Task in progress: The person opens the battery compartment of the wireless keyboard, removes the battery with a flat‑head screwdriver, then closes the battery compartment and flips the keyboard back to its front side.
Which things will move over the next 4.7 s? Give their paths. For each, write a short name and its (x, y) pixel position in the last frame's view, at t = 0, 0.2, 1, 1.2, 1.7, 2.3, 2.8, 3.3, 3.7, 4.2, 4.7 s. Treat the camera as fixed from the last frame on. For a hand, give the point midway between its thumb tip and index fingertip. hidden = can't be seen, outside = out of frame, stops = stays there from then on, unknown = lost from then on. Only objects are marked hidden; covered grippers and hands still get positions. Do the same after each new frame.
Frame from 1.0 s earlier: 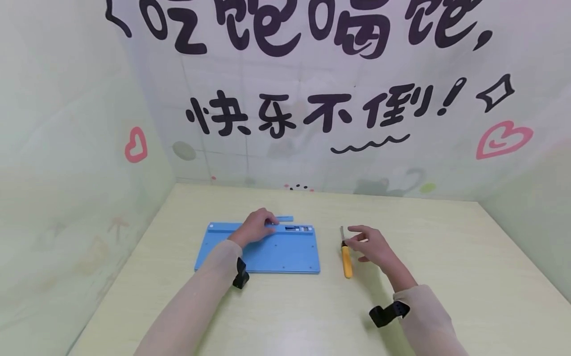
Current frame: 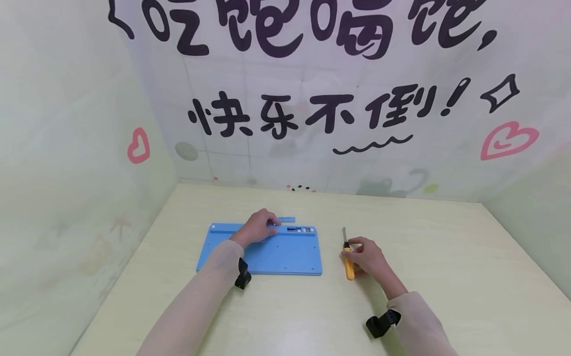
orange-handled screwdriver: (348, 255) (348, 255) (348, 253) (347, 250) (345, 246) (340, 240) (336, 225) (332, 223) (329, 223) stops
right hand: (348, 250) (348, 251) (347, 247) (346, 245) (343, 241) (338, 235) (334, 224) (330, 225) (327, 225) stops

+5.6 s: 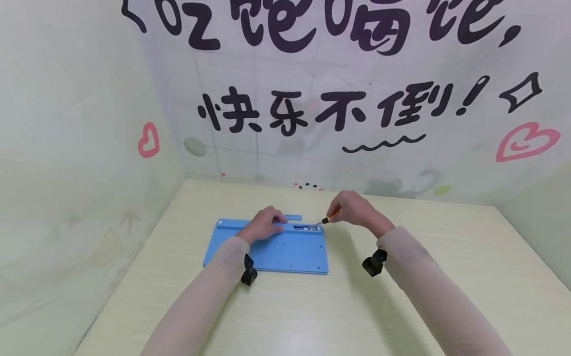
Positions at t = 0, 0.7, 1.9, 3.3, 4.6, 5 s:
orange-handled screwdriver: (330, 217) (326, 213) (327, 215) (324, 217) (335, 238) (341, 240)
left hand: (286, 227) (286, 226) (287, 227) (286, 227) (288, 226) (300, 229)
right hand: (331, 221) (326, 215) (327, 216) (327, 210) (333, 240) (334, 243)

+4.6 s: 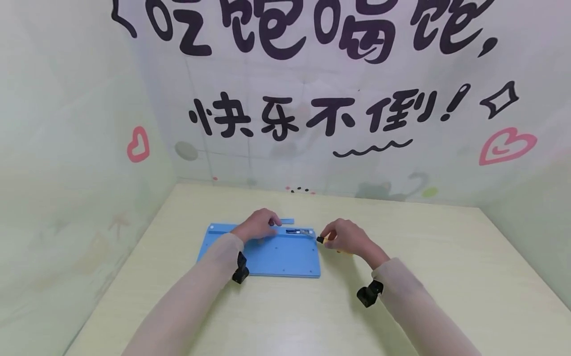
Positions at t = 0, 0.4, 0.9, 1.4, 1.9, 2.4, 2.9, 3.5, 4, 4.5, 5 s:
orange-handled screwdriver: (325, 240) (328, 246) (335, 249) (337, 257) (342, 256) (344, 261) (345, 261) (336, 239) stops
left hand: (280, 230) (292, 233) (298, 236) (297, 236) (298, 237) (298, 237) (297, 236) (298, 233) (299, 233) (300, 231) (302, 229)
right hand: (325, 243) (325, 247) (333, 250) (335, 255) (341, 258) (342, 258) (343, 256) (342, 251) (316, 253) (311, 255) (311, 255)

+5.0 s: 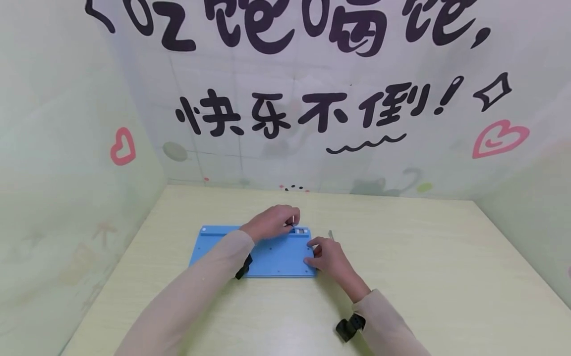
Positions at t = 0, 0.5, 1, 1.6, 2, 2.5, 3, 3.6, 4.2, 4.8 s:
small black battery: (290, 223) (282, 221) (273, 218) (263, 219) (259, 218) (258, 217) (258, 218) (257, 218) (256, 221) hidden
left hand: (296, 228) (289, 224) (280, 222) (268, 222) (264, 222) (262, 223) (261, 223) (261, 222) (262, 225) (260, 232)

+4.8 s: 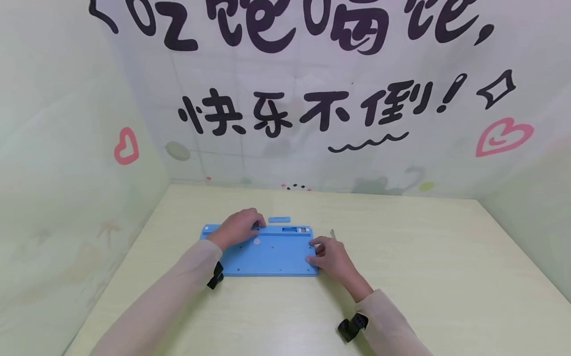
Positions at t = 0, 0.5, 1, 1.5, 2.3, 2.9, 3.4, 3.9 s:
right hand: (309, 253) (309, 247) (305, 228) (299, 216) (281, 211) (280, 216) stops

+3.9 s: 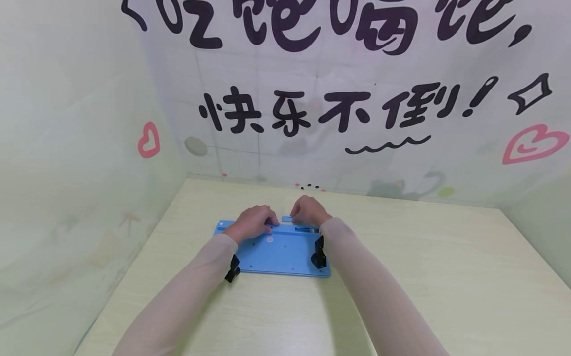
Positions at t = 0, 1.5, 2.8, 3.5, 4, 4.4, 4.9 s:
blue battery cover: (292, 220) (297, 222) (304, 229) stops
right hand: (293, 219) (299, 222) (308, 228) stops

